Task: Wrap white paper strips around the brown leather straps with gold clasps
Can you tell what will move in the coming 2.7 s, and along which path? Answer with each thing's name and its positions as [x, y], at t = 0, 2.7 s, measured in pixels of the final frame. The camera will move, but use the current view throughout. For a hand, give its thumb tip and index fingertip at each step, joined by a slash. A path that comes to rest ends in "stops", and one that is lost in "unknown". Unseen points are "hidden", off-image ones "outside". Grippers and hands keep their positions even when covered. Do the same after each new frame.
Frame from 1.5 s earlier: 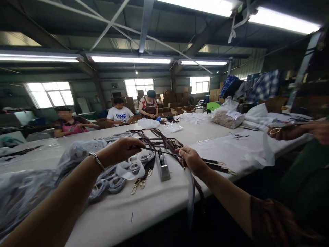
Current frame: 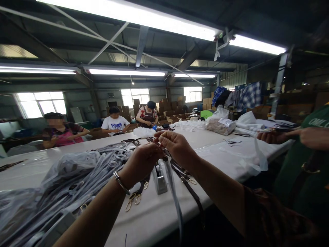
left hand: [162, 152]/[162, 155] [15, 210]/[6, 210]
right hand: [160, 137]/[159, 142] [162, 205]/[161, 207]

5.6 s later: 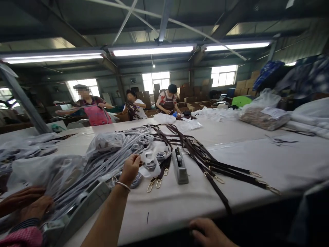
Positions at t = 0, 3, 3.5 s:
white paper strip: hidden [200, 231] [203, 213]
left hand: [141, 156]/[142, 159] [196, 228]/[199, 226] [198, 199]/[203, 207]
right hand: [193, 233]/[189, 232] [195, 216]/[193, 215] outside/[199, 242]

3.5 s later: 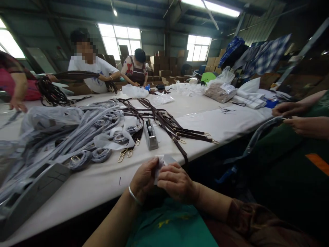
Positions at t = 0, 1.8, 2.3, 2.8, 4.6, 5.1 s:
small grey tape dispenser: [150, 134] [150, 134] [150, 134] [150, 134] [142, 142] [131, 147]
white paper strip: [163, 166] [154, 168] [136, 168] [106, 165] hidden [141, 157]
left hand: [160, 158]/[164, 162] [149, 166]/[147, 171] [126, 163]/[125, 170] [111, 162]/[112, 166] [138, 120]/[138, 128] [129, 121]/[131, 129]
right hand: [163, 187]/[158, 186] [144, 186]/[150, 188] unknown

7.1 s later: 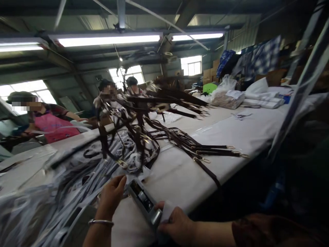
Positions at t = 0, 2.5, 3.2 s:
small grey tape dispenser: [145, 202] [146, 201] [160, 208]
white paper strip: [167, 213] hidden [186, 220]

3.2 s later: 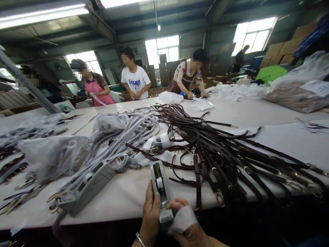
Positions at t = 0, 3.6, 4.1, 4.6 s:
small grey tape dispenser: [161, 191] [175, 156] stops
white paper strip: [184, 219] outside hidden hidden
brown leather strap with gold clasps: hidden outside [163, 243] [149, 241]
left hand: [155, 191]/[151, 180] outside [152, 217]/[155, 224] [152, 226]/[154, 229]
right hand: [170, 235]/[165, 213] outside unknown

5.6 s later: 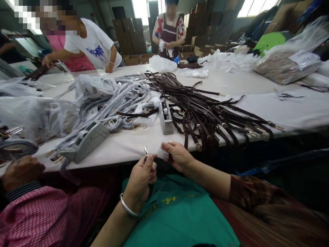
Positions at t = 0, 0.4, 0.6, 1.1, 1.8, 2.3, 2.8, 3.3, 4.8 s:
white paper strip: [163, 154] [159, 162] [168, 148] [167, 149] [188, 142] [202, 150] [204, 151] [195, 158] [273, 148]
brown leather strap with gold clasps: [147, 158] [143, 163] [149, 163] [158, 169] [173, 161] [188, 162] [189, 163] [186, 168] [245, 149]
left hand: [154, 156]/[156, 159] [157, 161]/[154, 166] [152, 161]/[158, 167] [163, 167]/[165, 177] [170, 169]/[169, 180] [185, 169]/[181, 180] [186, 172]/[178, 183] [186, 168]/[183, 181] [240, 159]/[226, 166]
right hand: [162, 143]/[163, 147] [159, 158]/[160, 165] [162, 149]/[167, 152] [163, 147]/[167, 153] [182, 144]/[182, 150] [201, 151]/[197, 158] [200, 153]/[198, 161] [190, 166]/[190, 174] [279, 143]/[269, 150]

